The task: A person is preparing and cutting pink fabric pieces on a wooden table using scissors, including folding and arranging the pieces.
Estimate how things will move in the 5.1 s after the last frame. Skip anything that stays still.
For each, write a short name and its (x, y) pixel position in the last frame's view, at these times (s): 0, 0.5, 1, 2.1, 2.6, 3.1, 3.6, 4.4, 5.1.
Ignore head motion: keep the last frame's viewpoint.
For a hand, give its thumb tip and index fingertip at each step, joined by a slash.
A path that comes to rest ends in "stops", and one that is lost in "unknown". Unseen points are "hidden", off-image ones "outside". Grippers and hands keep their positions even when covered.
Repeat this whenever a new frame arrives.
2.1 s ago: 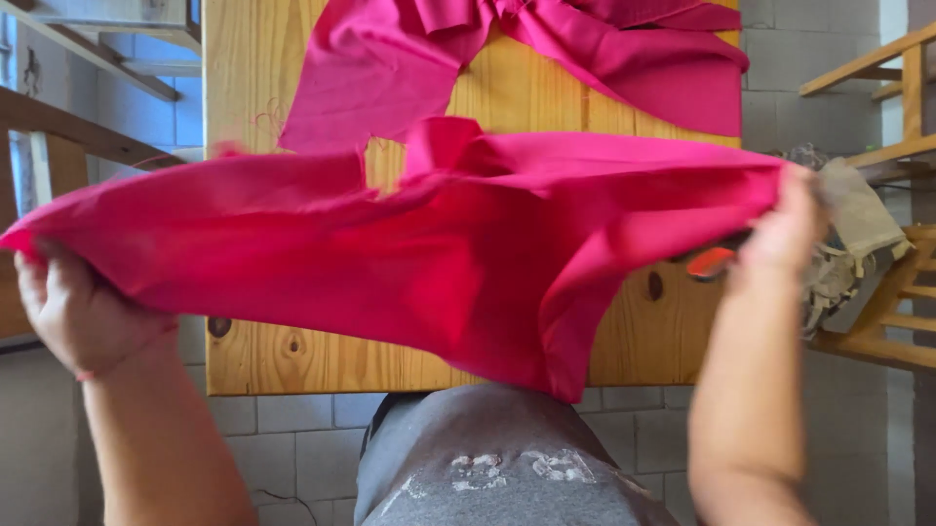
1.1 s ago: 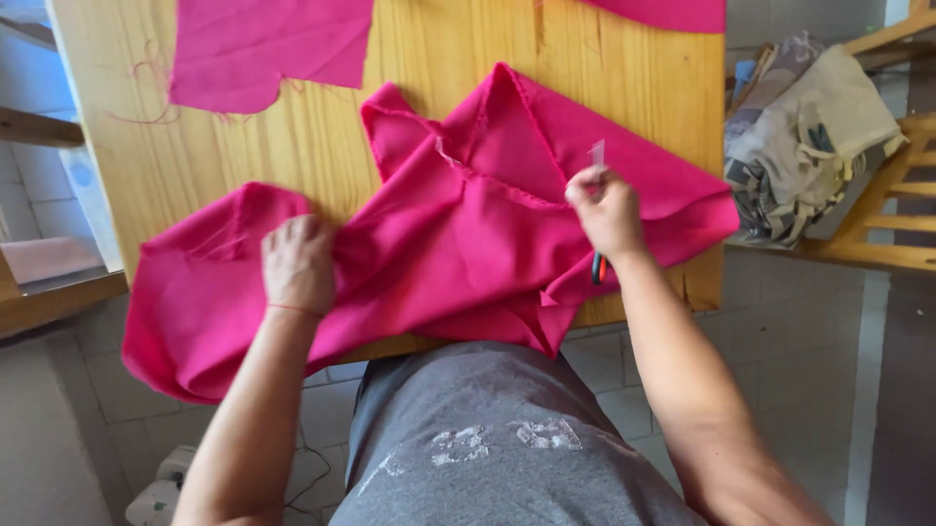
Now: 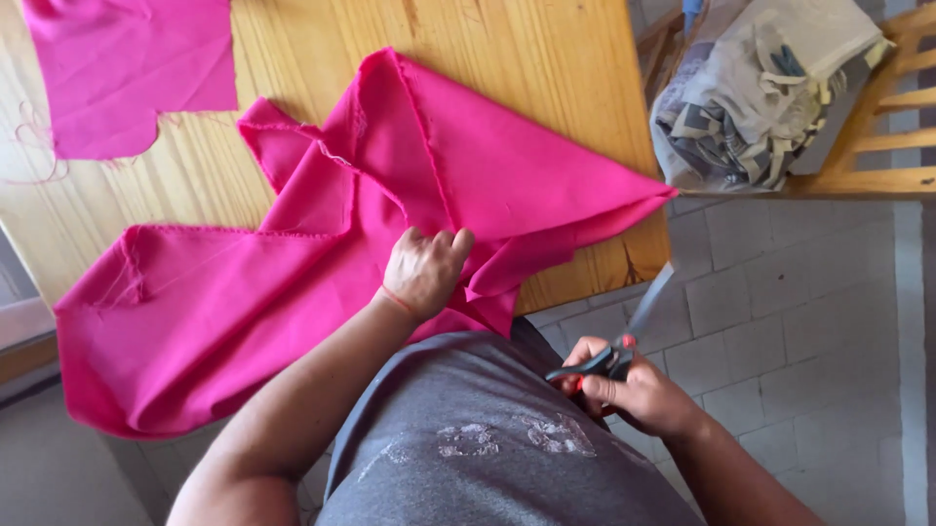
large pink fabric piece: (366, 256) (361, 265) (348, 266) (295, 283) (258, 321) (258, 321) (283, 307) (327, 273) (327, 273)
black and orange scissors: (619, 351) (574, 303) (549, 297) (479, 266) (574, 94) (563, 87) (582, 105) stops
narrow pink fabric strip: (275, 134) (289, 158) (294, 166) (298, 165) (264, 168) (232, 186) (154, 143) (193, 183) outside
left hand: (451, 252)/(458, 246) (454, 243)/(452, 264) (431, 269)/(432, 263) (398, 281)/(397, 288) (90, 293)/(80, 306) (194, 295)/(196, 307) outside (204, 201)/(200, 169) (110, 52)/outside
right hand: (579, 379)/(567, 376) (583, 361)/(536, 302) (545, 332)/(547, 326) (465, 314)/(470, 301) (535, 152)/(577, 137) (551, 139)/(580, 114) (247, 186)/(284, 178) (187, 207)/(180, 208) (403, 240)/(424, 177)

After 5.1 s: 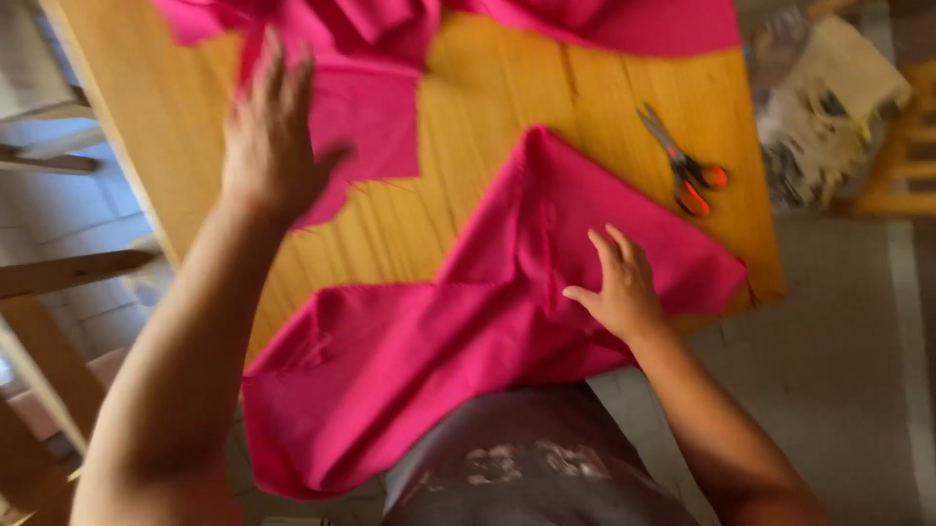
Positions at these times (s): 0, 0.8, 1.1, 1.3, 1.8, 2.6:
large pink fabric piece: (483, 321) (512, 283) (502, 278) (497, 272) (491, 285) (525, 284)
left hand: (346, 145)/(301, 46) (297, 303)/(274, 284) (282, 352)/(257, 335) (264, 353)/(244, 329) (312, 323)/(295, 313) (525, 303)/(537, 283)
right hand: (567, 292)/(590, 235) (699, 184)/(710, 157) (674, 210)/(677, 185) (641, 207)/(657, 180) (667, 164)/(667, 176) (562, 303)/(549, 293)

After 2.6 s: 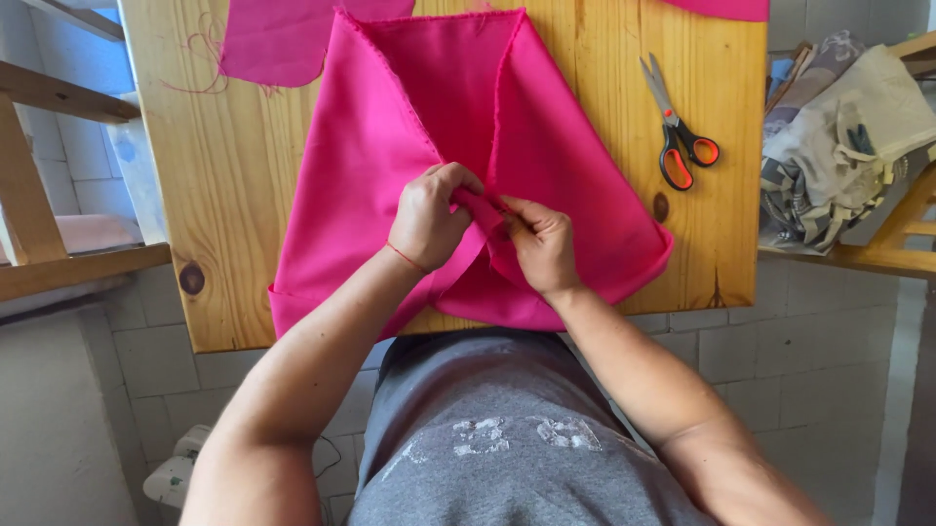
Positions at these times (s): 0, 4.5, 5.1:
large pink fabric piece: (468, 183) (469, 133) (466, 146)
left hand: (467, 208)/(482, 188) (218, 75)/(204, 75) (312, 261)/(320, 256)
right hand: (502, 213)/(490, 198) (701, 19)/(697, 26) (639, 183)/(632, 181)

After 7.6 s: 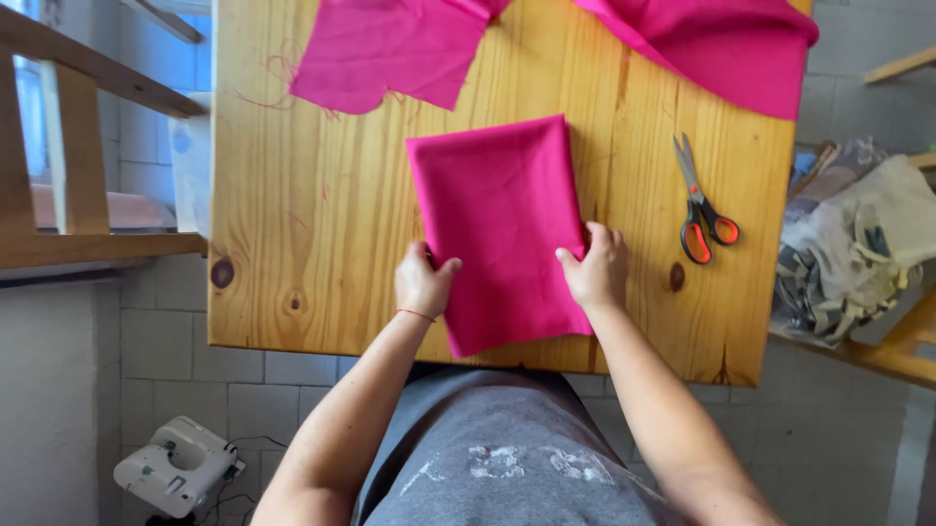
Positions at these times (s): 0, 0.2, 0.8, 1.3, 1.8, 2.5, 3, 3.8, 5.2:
large pink fabric piece: (500, 234) (503, 235) (500, 226) (501, 231) (436, 229) outside outside outside outside
long irregular pink fabric piece: (392, 51) (392, 51) (392, 51) (392, 51) (392, 51) outside (478, 144) (524, 153) (510, 146)
left hand: (459, 264)/(437, 255) (474, 274)/(462, 263) (462, 256)/(453, 248) (430, 245)/(419, 248) (346, 257)/(296, 169) outside outside (383, 183)/(381, 186) (264, 181)/(259, 153)
right hand: (563, 251)/(589, 222) (560, 252)/(588, 228) (539, 242)/(559, 224) (581, 243)/(574, 214) (512, 167)/(509, 158) (416, 162)/(409, 172) (387, 287)/(388, 291) (437, 292)/(433, 283) (743, 190)/(759, 153)

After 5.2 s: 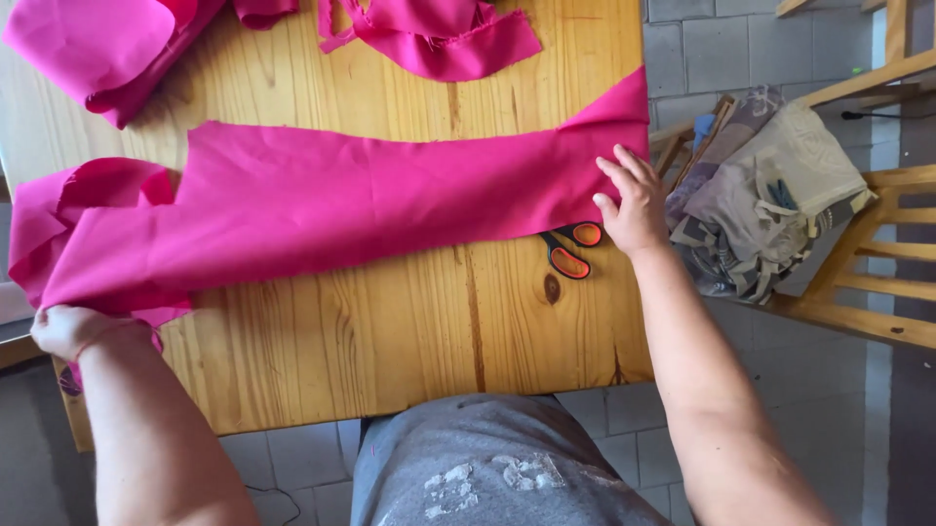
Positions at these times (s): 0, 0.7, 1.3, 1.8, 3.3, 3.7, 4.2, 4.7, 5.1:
long irregular pink fabric piece: (344, 197) (350, 203) (340, 249) (351, 265) (322, 231) (344, 232) (368, 249) (372, 265) (383, 267)
left hand: (72, 293)/(55, 267) (207, 229)/(208, 227) (313, 296)/(285, 244) (294, 321)/(291, 301) (297, 339)/(285, 302) (311, 306)/(301, 293) (271, 299)/(263, 289) (195, 318)/(179, 282) (332, 356)/(326, 315)
right hand: (596, 197)/(598, 160) (404, 253)/(402, 244) (566, 242)/(562, 203) (613, 203)/(606, 197) (474, 272)/(490, 225) (494, 276)/(504, 267) (554, 310)/(571, 274) (553, 303)/(560, 304) (595, 285)/(596, 272)

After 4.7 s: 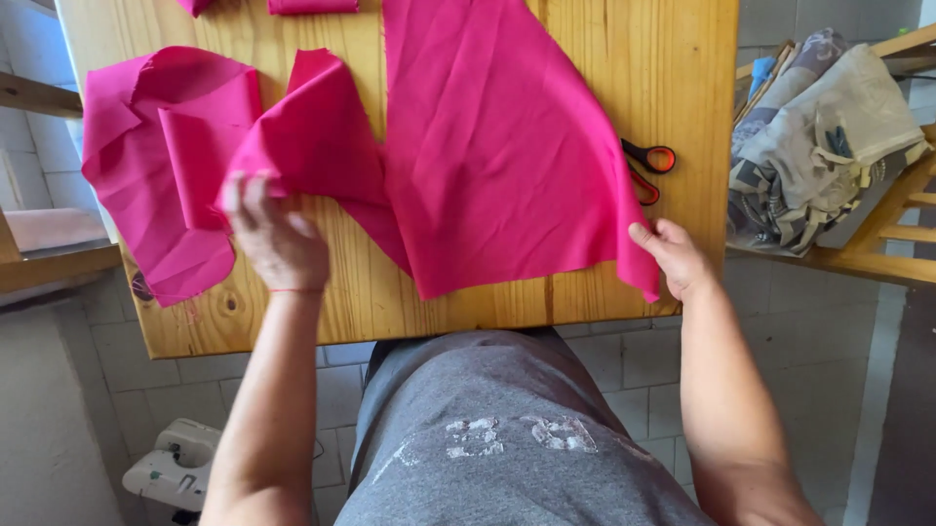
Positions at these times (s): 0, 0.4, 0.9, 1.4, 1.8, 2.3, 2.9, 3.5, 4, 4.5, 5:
black and orange scissors: (643, 161) (643, 161) (643, 161) (643, 161) (618, 145) (631, 151) (631, 151) (631, 151) (631, 151) (631, 151) (649, 149)
long irregular pink fabric piece: (475, 168) (483, 171) (458, 158) (435, 181) (443, 185) (462, 175) (474, 175) (471, 171) (466, 182) (447, 177) (458, 165)
left hand: (284, 221)/(275, 178) (408, 273)/(407, 229) (239, 185)/(248, 177) (249, 276)/(274, 239) (316, 224)/(267, 176) (354, 237)/(281, 188) (281, 207)/(262, 183) (359, 227)/(335, 157) (410, 268)/(376, 192) (407, 257)/(351, 193) (416, 270)/(367, 203)
right hand: (631, 228)/(633, 231) (688, 204)/(685, 193) (710, 195)/(720, 177) (636, 250)/(649, 254) (629, 181)/(634, 157) (547, 231)/(560, 170) (556, 235)/(573, 175) (549, 241)/(570, 181) (470, 139)/(478, 75) (484, 170)/(487, 84) (630, 192)/(637, 164)

